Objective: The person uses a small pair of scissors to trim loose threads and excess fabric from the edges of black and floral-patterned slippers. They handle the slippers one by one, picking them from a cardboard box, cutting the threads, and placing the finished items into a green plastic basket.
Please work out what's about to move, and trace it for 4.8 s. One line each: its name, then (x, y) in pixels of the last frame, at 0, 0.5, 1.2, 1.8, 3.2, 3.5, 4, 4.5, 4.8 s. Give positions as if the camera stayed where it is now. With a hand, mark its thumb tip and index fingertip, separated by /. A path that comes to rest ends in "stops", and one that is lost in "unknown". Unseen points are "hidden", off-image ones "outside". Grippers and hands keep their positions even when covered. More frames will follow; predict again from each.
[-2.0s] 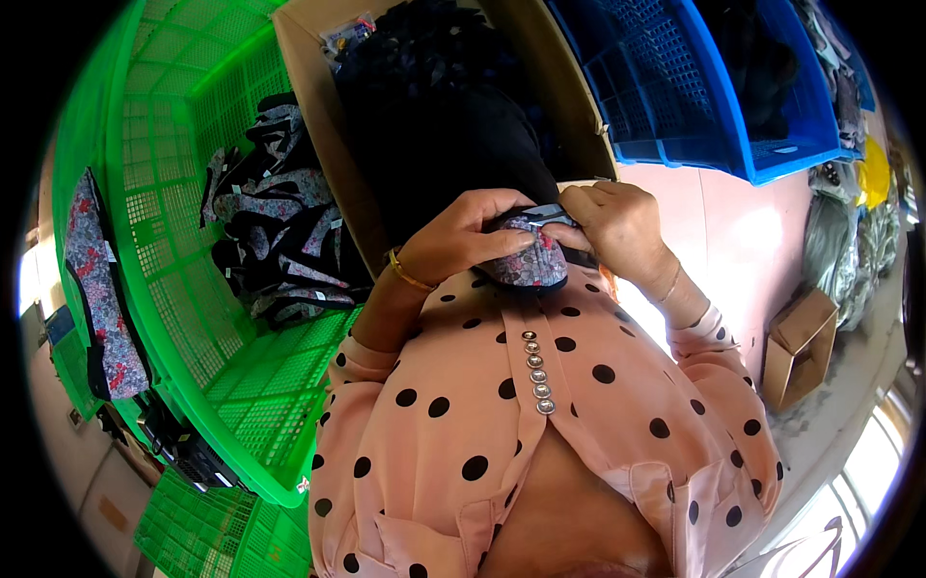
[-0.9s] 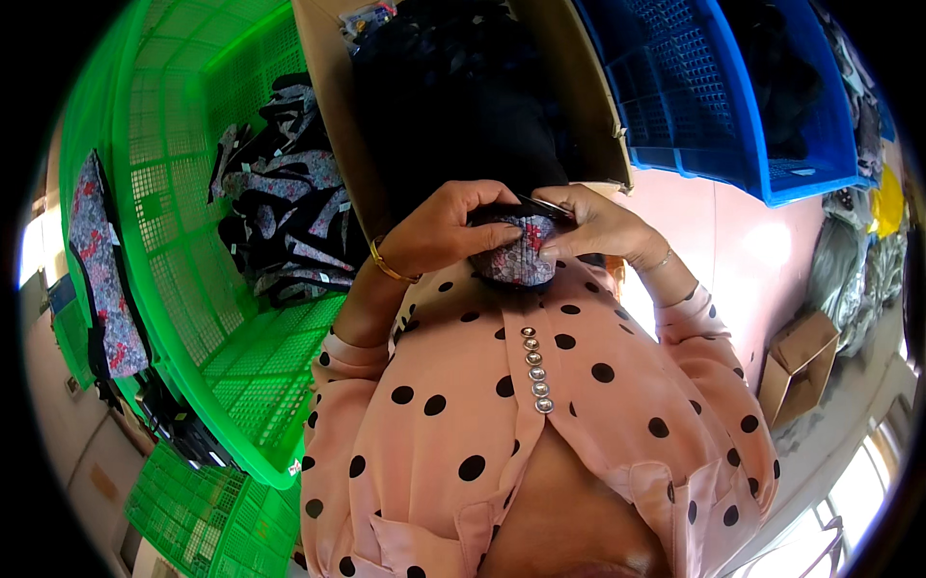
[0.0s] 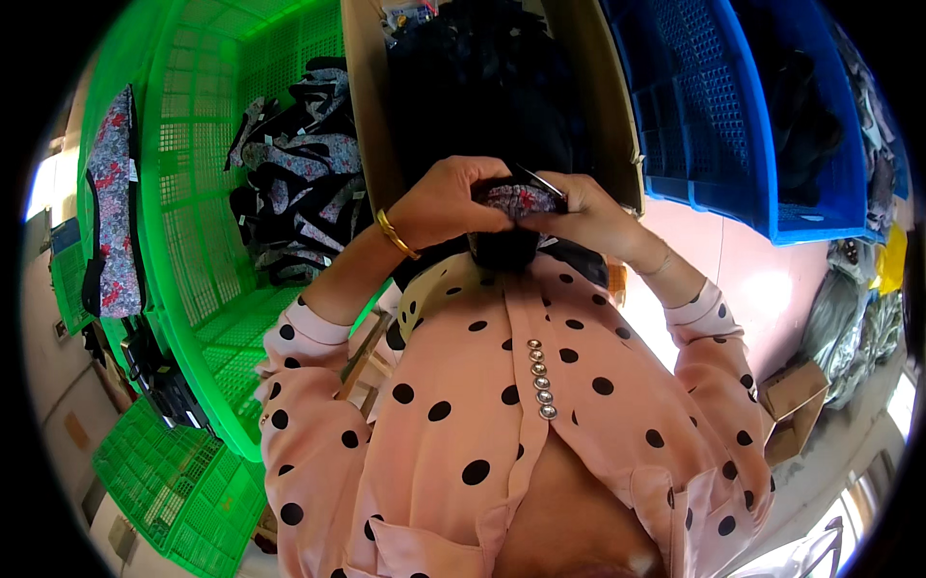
black and floral slipper upper: (512, 214) (518, 212) (512, 210) (534, 210) (515, 208) (496, 202) (521, 274) (535, 273) (540, 273)
small thread scissors: (546, 185) (556, 194) (589, 183) (579, 196) (564, 170) (568, 243) (577, 280) (585, 260) (572, 254)
left hand: (504, 223)/(511, 200) (497, 191)/(501, 175) (479, 185)/(484, 165) (546, 183)/(544, 174) (504, 206)/(490, 164) (476, 161)/(468, 140) (474, 264)/(464, 272) (528, 243)/(533, 239) (540, 231)/(548, 226)
right hand: (522, 225)/(524, 203) (558, 199)/(564, 183) (598, 181)/(582, 193) (576, 207)/(591, 202) (549, 174)/(557, 163) (543, 255)/(563, 208) (571, 289)/(565, 269) (569, 274)/(576, 249) (570, 264)/(586, 257)

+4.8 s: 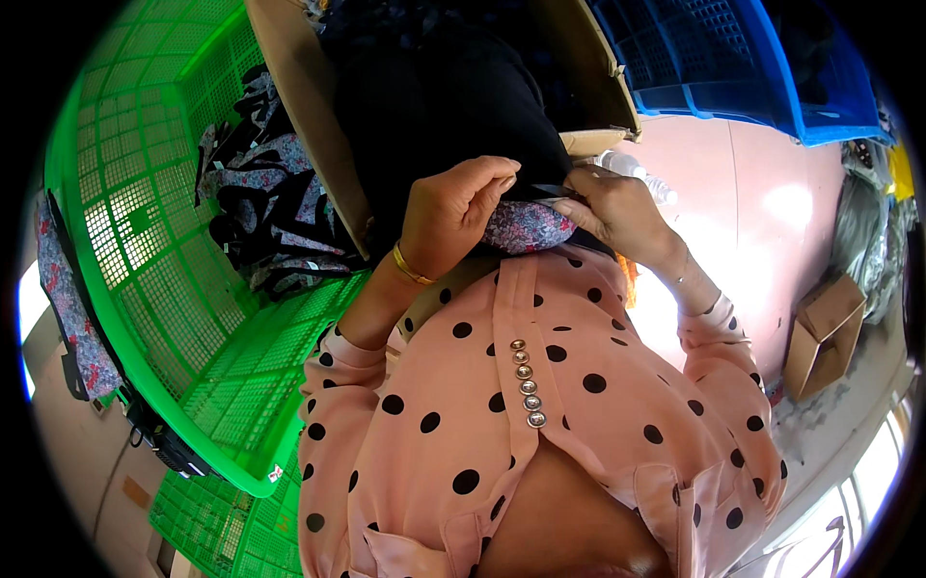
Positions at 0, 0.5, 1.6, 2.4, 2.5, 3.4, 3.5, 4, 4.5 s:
black and floral slipper upper: (521, 227) (512, 202) (463, 166) (454, 174) (455, 171) (521, 278) (522, 277) (470, 125) (494, 159)
small thread scissors: (558, 195) (580, 188) (583, 101) (559, 161) (552, 172) (548, 248) (554, 248) (488, 75) (525, 147)
left hand: (506, 177)/(515, 168) (454, 153)/(444, 124) (450, 141)/(450, 119) (533, 239)/(482, 209) (538, 232)/(488, 200) (514, 312)/(512, 281) (518, 309)/(512, 274) (454, 141)/(447, 122) (467, 148)/(464, 126)
right hand: (557, 208)/(577, 196) (563, 200)/(575, 178) (548, 115)/(547, 114) (534, 176)/(536, 157) (531, 183)/(534, 167) (530, 310)/(525, 286) (528, 299)/(526, 290) (475, 127)/(485, 125) (510, 184)/(513, 140)

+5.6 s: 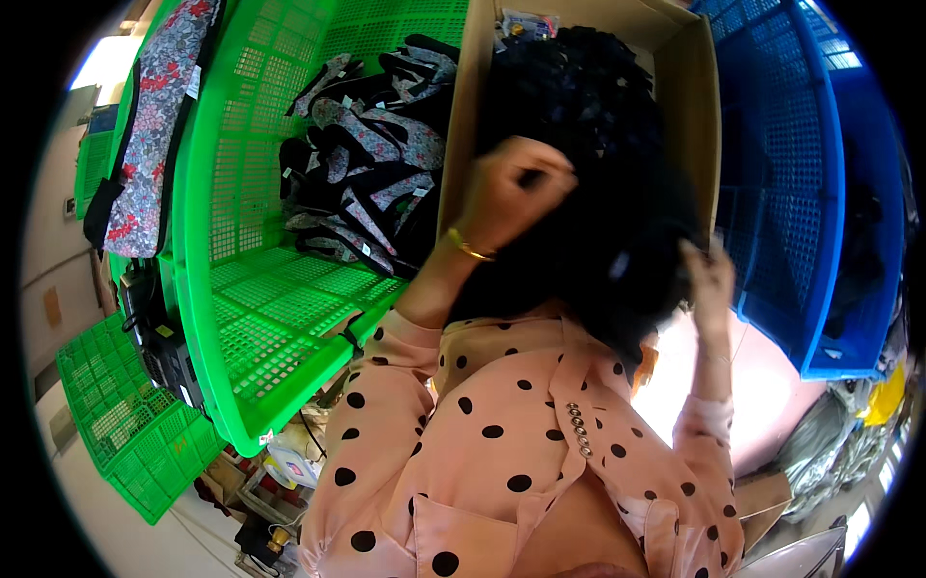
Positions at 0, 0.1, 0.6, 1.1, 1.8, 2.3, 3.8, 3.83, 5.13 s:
black and floral slipper upper: (637, 282) (730, 266) hidden hidden hidden hidden hidden hidden hidden
black and floral slipper upper: (391, 134) (391, 134) (393, 129) (540, 280) (588, 345) (590, 341) (584, 341) (585, 342) (609, 314)
small thread scissors: (697, 256) (697, 252) (691, 230) (641, 287) (634, 338) (625, 322) (637, 331) (635, 331) (656, 327)
left hand: (552, 174)/(548, 159) (451, 138)/(445, 129) (410, 151)/(395, 140) (557, 321)/(547, 315) (612, 322)/(607, 316) (618, 306)/(602, 301) (606, 269)/(590, 282) (607, 269)/(591, 283) (605, 324)/(637, 264)
right hand: (694, 245)/(695, 245) (774, 268)/(766, 261) (701, 228)/(673, 233) (604, 297)/(609, 273) (611, 344)/(618, 321) (620, 335)/(640, 333) (643, 337)/(639, 345) (639, 338)/(637, 347) (641, 322)/(644, 316)

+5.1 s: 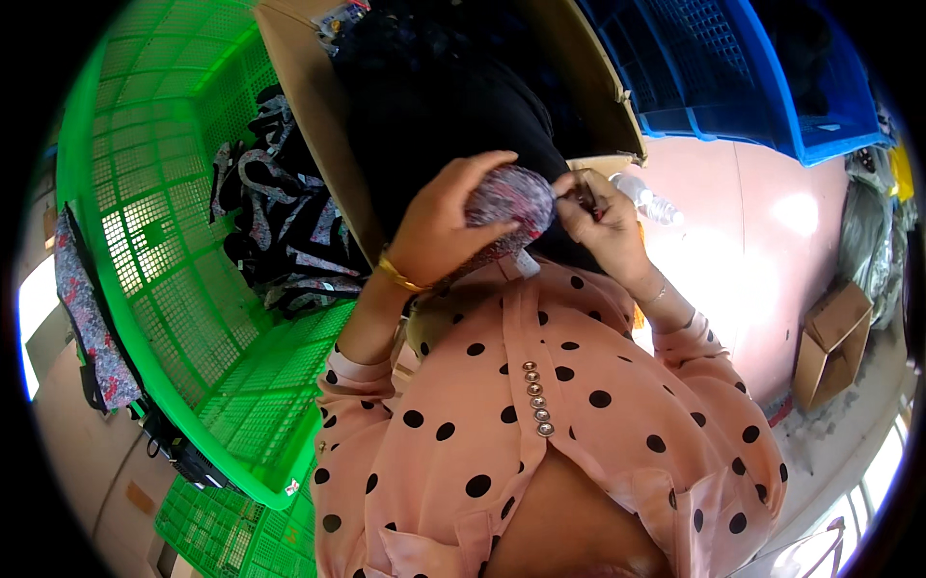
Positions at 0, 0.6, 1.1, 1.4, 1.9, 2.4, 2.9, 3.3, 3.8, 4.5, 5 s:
black and floral slipper upper: (506, 217) (439, 193) (447, 207) (461, 209) (460, 219) (468, 217) (479, 198) (455, 198) (460, 204) (504, 239) (507, 255)
small thread scissors: (582, 199) (532, 131) (605, 195) (576, 209) (563, 212) (553, 191) (577, 169) (557, 186) (549, 199) (542, 211) (541, 206)
left hand: (512, 229)/(506, 148) (386, 163)/(380, 129) (391, 242)/(380, 226) (511, 165)/(511, 160) (542, 171)/(538, 170) (546, 179)/(542, 175) (476, 170)/(461, 133) (504, 216)/(504, 200) (507, 218)/(513, 201) (500, 220)/(503, 201) (509, 230)/(517, 212)
right hand: (558, 204)/(562, 195) (485, 128)/(496, 106) (615, 188)/(603, 203) (574, 215)/(580, 212) (562, 215)/(575, 219) (542, 203)/(560, 207) (576, 166)/(577, 192) (549, 206)/(568, 187) (552, 222)/(590, 206) (543, 233)/(578, 205) (545, 225)/(578, 201)

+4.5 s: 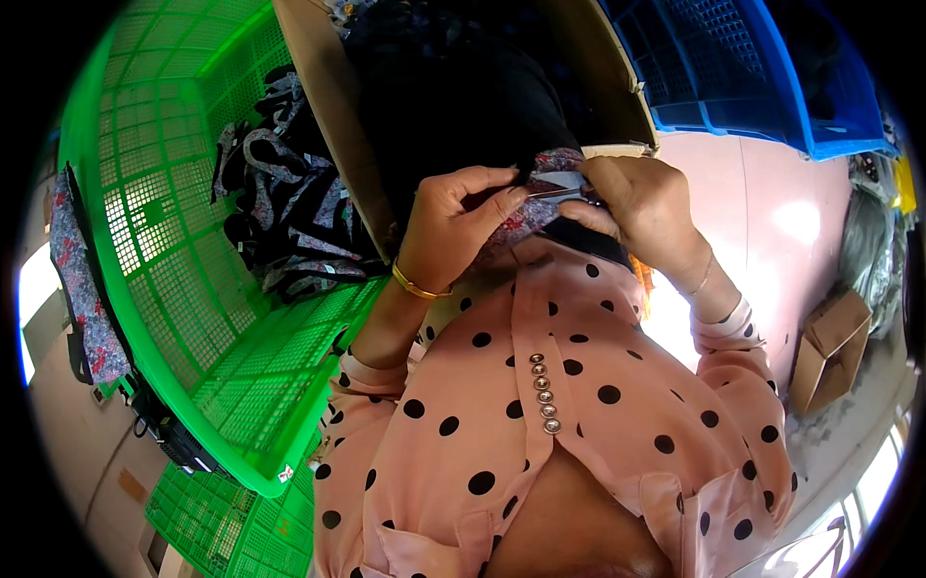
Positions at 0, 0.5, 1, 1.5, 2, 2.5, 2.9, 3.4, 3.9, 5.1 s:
black and floral slipper upper: (521, 214) (524, 228) (585, 267) (537, 272) (522, 282) (514, 268) (506, 246) (486, 184) (496, 177) (502, 155)
small thread scissors: (560, 186) (559, 182) (554, 195) (568, 200) (544, 219) (533, 213) (524, 209) (521, 164) (535, 138) (534, 127)
left hand: (517, 195)/(519, 177) (527, 203)/(535, 186) (549, 267)/(559, 246) (497, 249)/(517, 232) (531, 336)/(531, 280) (505, 318)/(514, 253) (504, 295)/(513, 251) (458, 148)/(454, 135) (444, 144)/(449, 136) (500, 118)/(489, 112)
right hand: (561, 208)/(596, 182) (562, 201)/(595, 179) (574, 217)/(534, 212) (559, 269)/(555, 242) (549, 289)/(541, 242) (543, 321)/(536, 248) (529, 281)/(529, 231) (529, 182)/(529, 154) (535, 149)/(548, 118) (532, 143)/(569, 136)

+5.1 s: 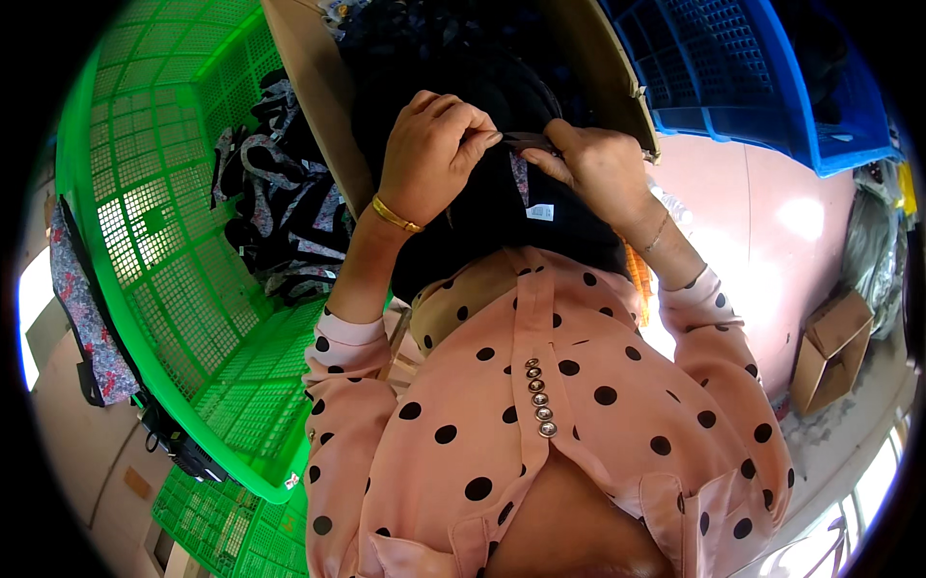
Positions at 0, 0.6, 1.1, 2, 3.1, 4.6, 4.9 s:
black and floral slipper upper: (495, 173) (483, 181) (439, 194) (460, 211) (563, 299) (459, 197) (464, 193)
small thread scissors: (528, 142) (513, 108) (562, 209) (539, 253) (588, 244) (499, 154) (511, 150)
left hand: (492, 134)/(481, 128) (448, 161)/(417, 118) (367, 156)/(372, 140) (547, 262)/(506, 226) (550, 319)/(544, 282) (449, 245)/(442, 162) (445, 241)/(440, 170)
right hand: (526, 159)/(565, 149) (493, 124)/(504, 113) (530, 242)/(528, 164) (530, 251)/(535, 222) (566, 295)/(559, 288) (503, 217)/(480, 166) (506, 209)/(491, 165)

